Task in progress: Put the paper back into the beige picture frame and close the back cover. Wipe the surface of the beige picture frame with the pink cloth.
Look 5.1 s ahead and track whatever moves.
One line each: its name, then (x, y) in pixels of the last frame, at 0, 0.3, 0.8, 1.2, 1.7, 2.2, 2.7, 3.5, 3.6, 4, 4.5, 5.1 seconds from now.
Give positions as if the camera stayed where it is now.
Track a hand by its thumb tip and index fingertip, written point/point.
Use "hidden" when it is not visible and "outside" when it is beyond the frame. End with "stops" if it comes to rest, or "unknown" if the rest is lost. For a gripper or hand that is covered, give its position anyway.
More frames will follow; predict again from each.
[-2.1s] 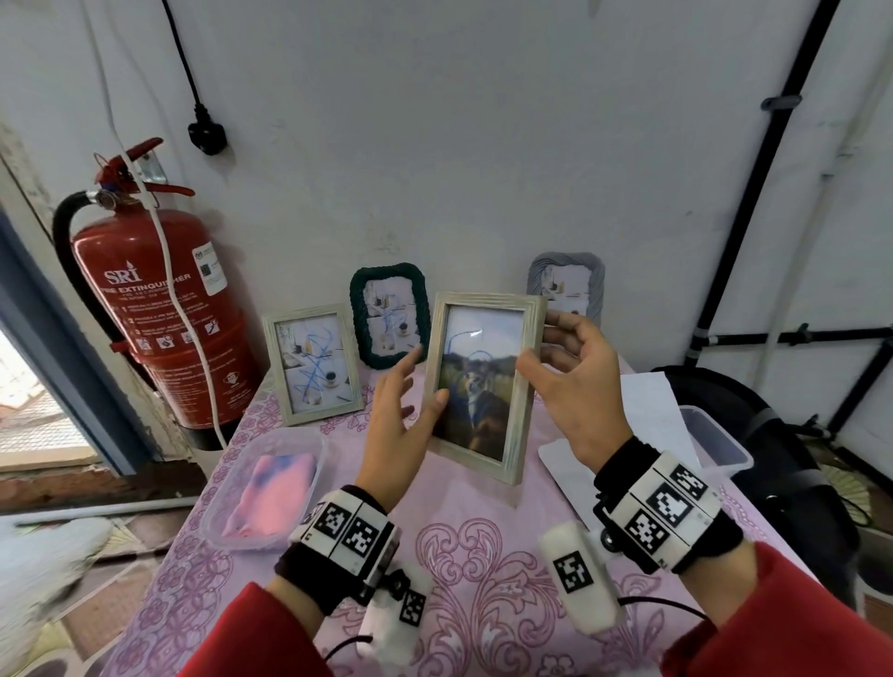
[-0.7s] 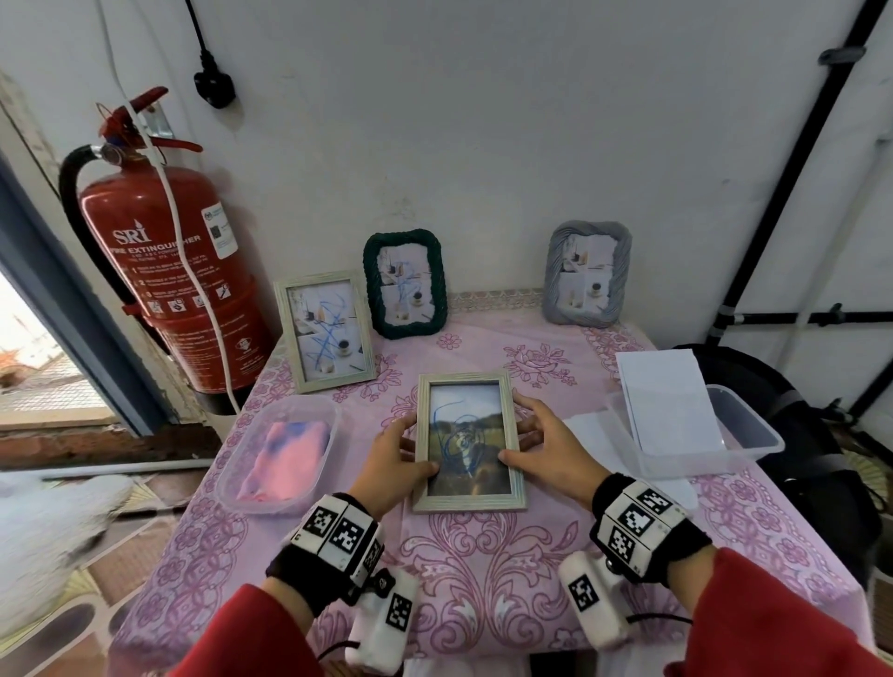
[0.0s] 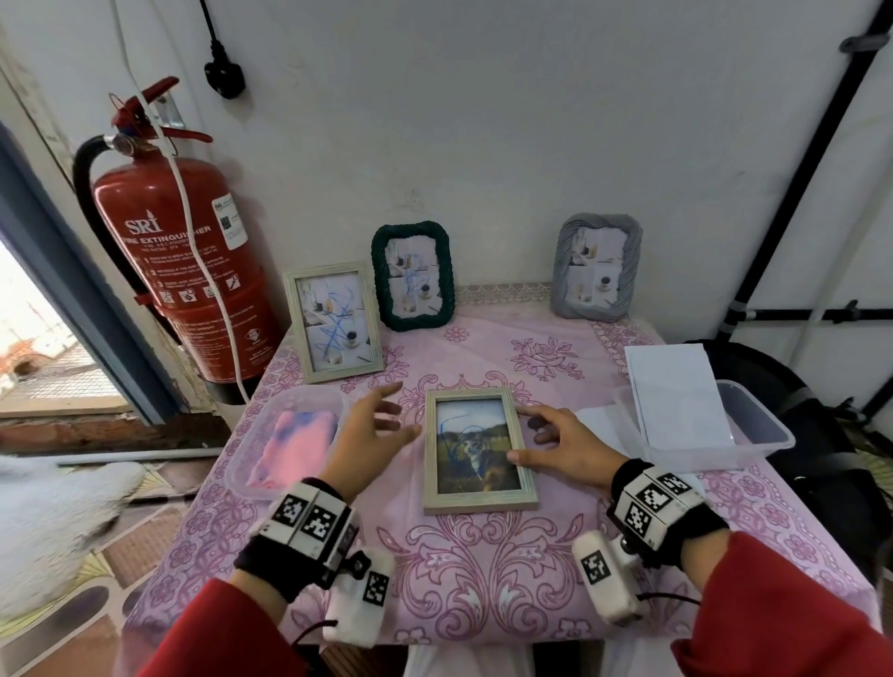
pink cloth: (293, 447) (293, 447) (302, 450) (299, 435) (419, 376) (481, 443) (460, 436) (475, 438) (473, 424) (455, 453) (461, 413) (477, 462)
left hand: (414, 421)/(398, 378) (320, 413)/(313, 372) (312, 474)/(324, 430) (305, 431)/(317, 406) (430, 387)/(434, 357) (467, 430)/(483, 414) (448, 495)/(436, 404) (448, 501)/(443, 408) stops
right hand: (511, 456)/(514, 406) (511, 455)/(514, 408) (512, 456)/(515, 409) (512, 455)/(515, 409) (512, 453)/(515, 409) (512, 453)/(513, 410) (452, 470)/(455, 423) (492, 447)/(490, 460) (487, 432)/(475, 440) (473, 471)/(463, 475) (481, 423)/(469, 432) (495, 467)/(487, 476)

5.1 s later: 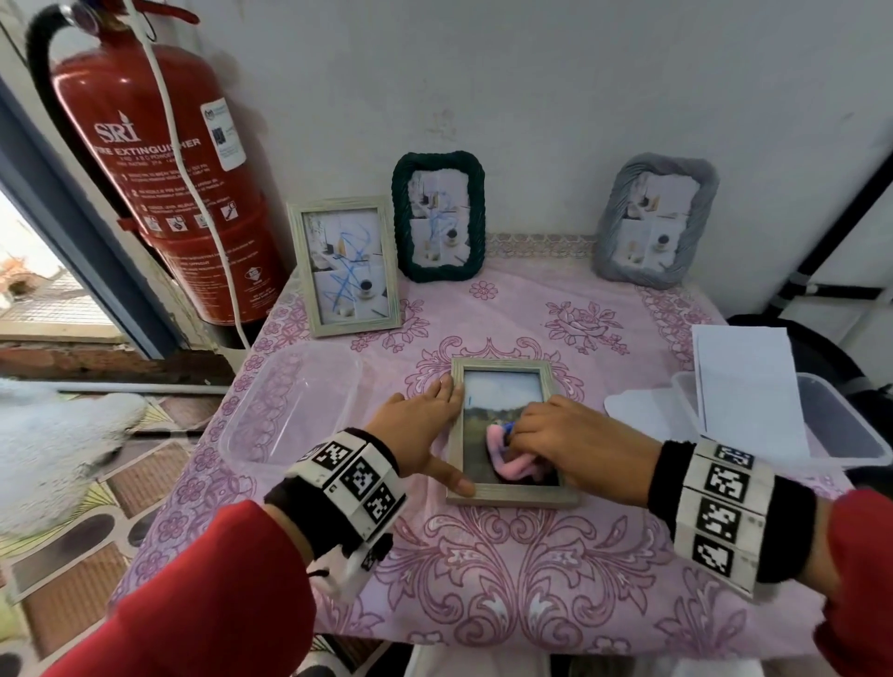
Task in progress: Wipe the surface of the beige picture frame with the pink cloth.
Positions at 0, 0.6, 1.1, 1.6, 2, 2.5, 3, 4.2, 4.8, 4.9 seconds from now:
pink cloth: (512, 454) (496, 460) (510, 402) (517, 456) (499, 400) (495, 442) (528, 414) (524, 404) (537, 407) (537, 406)
left hand: (471, 493)/(469, 380) (471, 490)/(468, 379) (473, 490)/(467, 377) (471, 492)/(467, 379) (472, 490)/(469, 382) (471, 490)/(469, 379) (473, 490)/(472, 380) (476, 489)/(472, 383) (497, 472)/(487, 407) (504, 435)/(493, 396)
right hand: (529, 456)/(518, 465) (510, 472)/(501, 483) (540, 411)/(527, 420) (538, 467)/(528, 478) (520, 411)/(507, 417) (517, 454)/(493, 458) (540, 419)/(526, 429) (523, 410)/(515, 409) (545, 392)/(550, 362) (547, 387)/(555, 365)

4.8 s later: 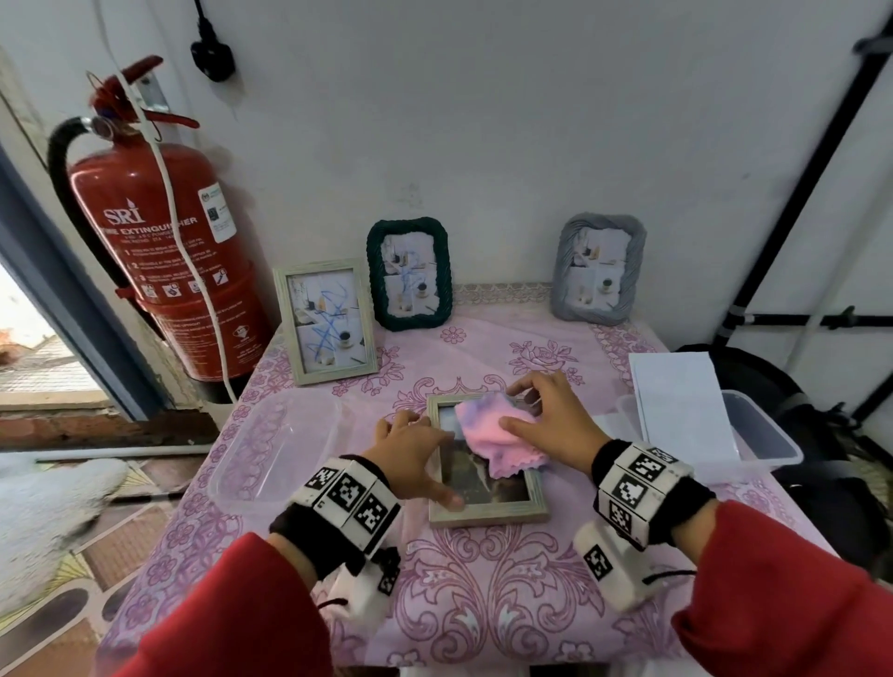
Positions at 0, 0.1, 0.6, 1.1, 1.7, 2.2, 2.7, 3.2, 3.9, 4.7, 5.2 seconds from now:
beige picture frame with cat photo: (483, 456) (483, 456) (483, 456) (483, 456) (483, 456) (483, 456) (483, 456) (483, 456) (483, 456) (496, 446) (502, 415)
pink cloth: (497, 433) (497, 432) (494, 441) (476, 423) (316, 389) (288, 441) (288, 462) stops
left hand: (465, 496)/(456, 439) (470, 461)/(461, 428) (475, 427)/(468, 400) (465, 409)/(452, 367) (312, 393)/(322, 337) (281, 439)/(299, 387) (300, 450)/(310, 407) (303, 420)/(317, 400) (442, 443)/(421, 414) (471, 434)/(452, 416) (467, 375)/(458, 380)
right hand: (506, 420)/(509, 394) (507, 415)/(514, 395) (504, 433)/(506, 397) (515, 405)/(508, 388) (509, 463)/(521, 417) (509, 462)/(521, 415) (509, 460)/(521, 415) (509, 460)/(521, 415) (511, 460)/(522, 413) (528, 459)/(531, 412) (541, 426)/(549, 369)

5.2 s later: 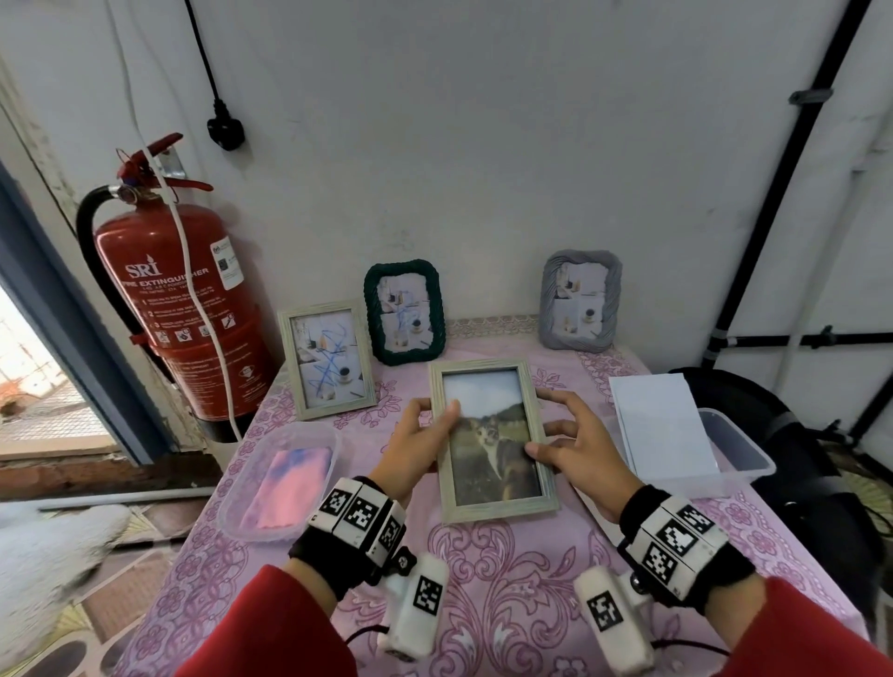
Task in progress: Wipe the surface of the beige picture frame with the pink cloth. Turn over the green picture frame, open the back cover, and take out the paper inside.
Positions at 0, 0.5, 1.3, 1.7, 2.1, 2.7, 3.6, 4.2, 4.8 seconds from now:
beige picture frame with cat photo: (490, 438) (495, 381) (501, 300) (505, 313) (505, 326) (504, 329) (508, 341) stops
green picture frame: (405, 311) (405, 311) (405, 311) (405, 311) (405, 311) (405, 311) (405, 311) (404, 313) (399, 279)
left hand: (456, 403)/(449, 407) (442, 333)/(458, 344) (465, 275)/(466, 274) (475, 288)/(474, 287) (473, 304)/(475, 299) (474, 313)/(468, 302) (375, 262)/(381, 253) (369, 285)/(367, 273) (361, 254)/(353, 244)
right hand: (527, 448)/(532, 395) (531, 385)/(542, 337) (524, 300)/(531, 243) (525, 318)/(535, 264) (527, 330)/(535, 279) (529, 333)/(537, 278) (465, 256)/(453, 256) (424, 275)/(427, 253) (427, 245)/(425, 229)

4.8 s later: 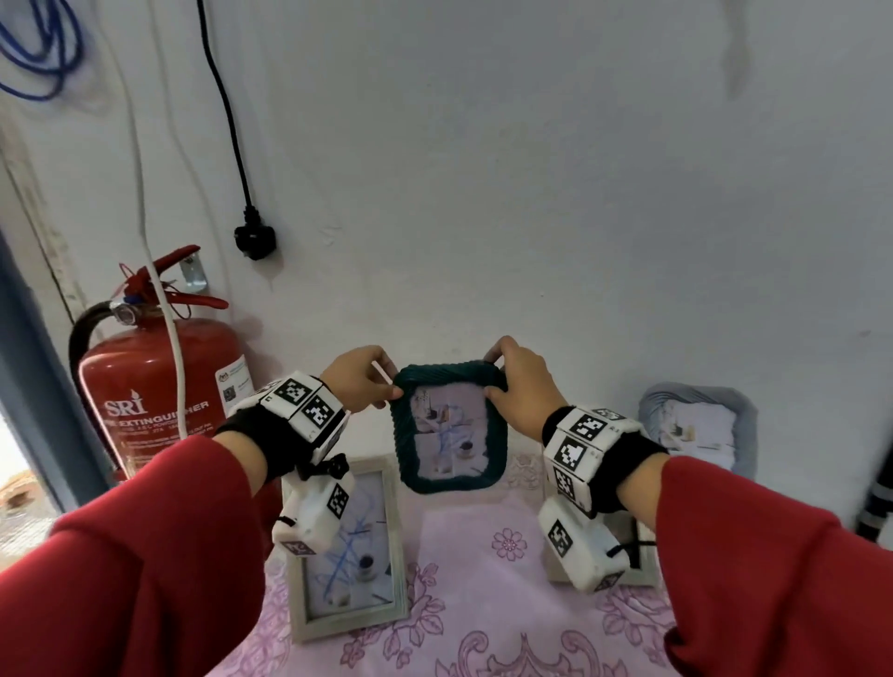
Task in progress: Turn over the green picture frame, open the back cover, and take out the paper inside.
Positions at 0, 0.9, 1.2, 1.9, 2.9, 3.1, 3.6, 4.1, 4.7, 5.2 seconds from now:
green picture frame: (449, 427) (559, 453) (642, 573) outside outside outside outside outside outside outside
left hand: (401, 393)/(391, 381) (457, 352)/(450, 312) (509, 491)/(499, 413) outside/(537, 600) outside outside outside outside outside outside
right hand: (490, 384)/(487, 362) (645, 350)/(643, 301) (748, 433)/(738, 371) outside/(756, 663) outside outside outside outside outside outside

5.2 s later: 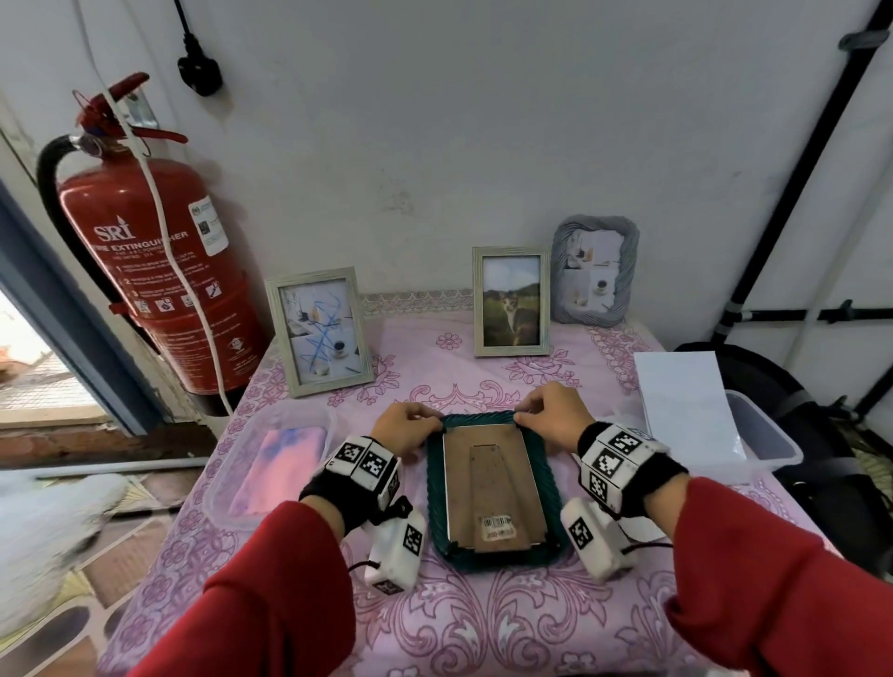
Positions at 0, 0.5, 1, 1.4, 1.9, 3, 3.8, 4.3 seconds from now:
left hand: (439, 422)/(443, 417) (446, 423)/(441, 421) (439, 422)/(440, 421) (438, 422)/(440, 416) (449, 499)/(422, 462) (445, 526)/(449, 476) (464, 491)/(458, 489) (488, 503)/(469, 489)
right hand: (515, 416)/(517, 411) (511, 423)/(517, 414) (520, 427)/(518, 416) (528, 425)/(521, 416) (532, 503)/(547, 449) (543, 530)/(542, 459) (541, 504)/(533, 463) (539, 501)/(532, 468)

